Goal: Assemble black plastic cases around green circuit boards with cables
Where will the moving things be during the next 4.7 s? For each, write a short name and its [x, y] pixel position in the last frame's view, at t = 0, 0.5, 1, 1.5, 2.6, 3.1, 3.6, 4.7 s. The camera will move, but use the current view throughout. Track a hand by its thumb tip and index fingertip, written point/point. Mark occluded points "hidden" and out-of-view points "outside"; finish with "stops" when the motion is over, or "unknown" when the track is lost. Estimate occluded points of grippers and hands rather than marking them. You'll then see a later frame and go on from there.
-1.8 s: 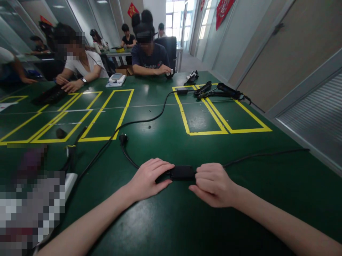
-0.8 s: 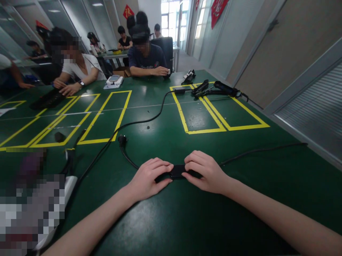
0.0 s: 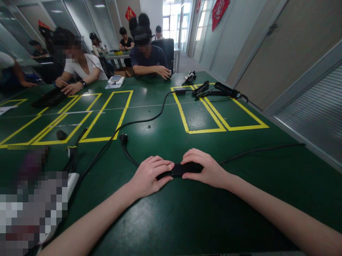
green circuit board with black power cable: [181, 171] [181, 171] [243, 115] [242, 122] [248, 122] [214, 133] [184, 180] [182, 173]
black plastic case top half: [182, 169] [181, 168] [246, 111] [241, 121] [252, 124] [218, 133] [181, 170] [176, 158]
black plastic case bottom half: hidden hidden [238, 115] [239, 123] [239, 127] [208, 137] [186, 195] [183, 187]
left hand: [173, 177]/[174, 170] [172, 176]/[176, 165] [168, 172]/[176, 164] [169, 174]/[176, 170] [169, 175]/[174, 173] [169, 174]/[174, 171] [179, 197]/[173, 178] [172, 181]/[177, 169]
right hand: [182, 175]/[181, 167] [187, 176]/[183, 171] [243, 116]/[250, 119] [237, 125]/[245, 123] [246, 123]/[261, 113] [212, 138]/[214, 132] [188, 187]/[178, 178] [186, 177]/[179, 167]

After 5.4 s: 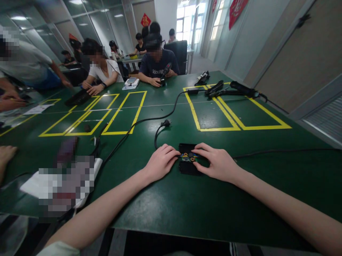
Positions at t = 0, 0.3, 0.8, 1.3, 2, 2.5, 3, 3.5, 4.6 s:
green circuit board with black power cable: [188, 157] [189, 158] [190, 159] [190, 160] [190, 160] [190, 159] [189, 158] [190, 156] [191, 171]
left hand: [177, 157]/[181, 157] [176, 157]/[181, 156] [182, 166]/[180, 158] [185, 171]/[182, 160] [186, 172]/[182, 159] [179, 158]/[180, 158] [178, 158]/[180, 158] [178, 156]/[180, 156] [177, 168]/[181, 169]
right hand: [195, 162]/[190, 154] [194, 165]/[189, 151] [194, 164]/[188, 147] [199, 165]/[194, 149] [201, 170]/[191, 149] [200, 170]/[191, 149] [201, 166]/[192, 150] [203, 161]/[199, 150] [205, 168]/[205, 172]

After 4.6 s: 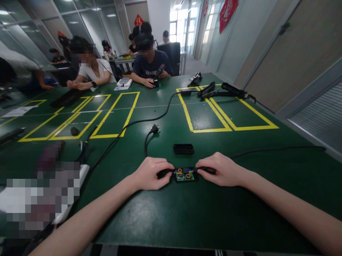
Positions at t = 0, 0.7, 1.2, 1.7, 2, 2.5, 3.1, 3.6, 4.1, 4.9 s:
green circuit board with black power cable: [184, 175] [184, 168] [187, 172] [186, 171] [186, 171] [186, 171] [186, 171] [186, 171] [185, 172] [182, 167]
black plastic case top half: [183, 149] [183, 149] [183, 149] [183, 149] [183, 148] [185, 153] [186, 157] [187, 159] [186, 167] [182, 162]
black plastic case bottom half: [186, 180] [186, 180] [187, 176] [186, 174] [187, 175] [187, 175] [187, 175] [187, 175] [186, 175] [183, 170]
left hand: [170, 172]/[174, 172] [172, 167]/[174, 166] [175, 169]/[176, 168] [173, 170]/[176, 169] [176, 175]/[181, 157] [176, 179]/[179, 153] [175, 177]/[181, 150] [176, 177]/[182, 151] [178, 177]/[182, 162] [173, 172]/[175, 160]
right hand: [198, 171]/[198, 175] [196, 162]/[200, 170] [193, 165]/[186, 162] [193, 165]/[186, 158] [193, 163]/[189, 154] [194, 159]/[192, 160] [195, 162]/[186, 153] [195, 163]/[187, 157] [194, 172]/[190, 169] [190, 171]/[182, 158]

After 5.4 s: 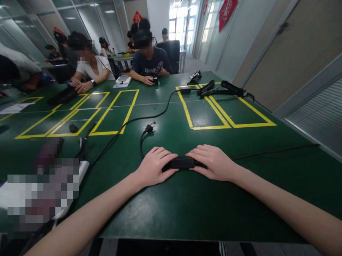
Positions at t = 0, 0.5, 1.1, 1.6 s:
green circuit board with black power cable: [182, 164] [184, 166] [188, 163] [240, 110]
black plastic case top half: [182, 161] [184, 164] [187, 160] [240, 107]
black plastic case bottom half: [183, 167] [184, 168] [188, 166] [238, 112]
left hand: [178, 169]/[179, 158] [180, 170]/[183, 156] [178, 166]/[186, 157] [170, 160]/[180, 153]
right hand: [190, 167]/[185, 159] [190, 168]/[183, 160] [189, 169]/[191, 163] [236, 116]/[251, 118]

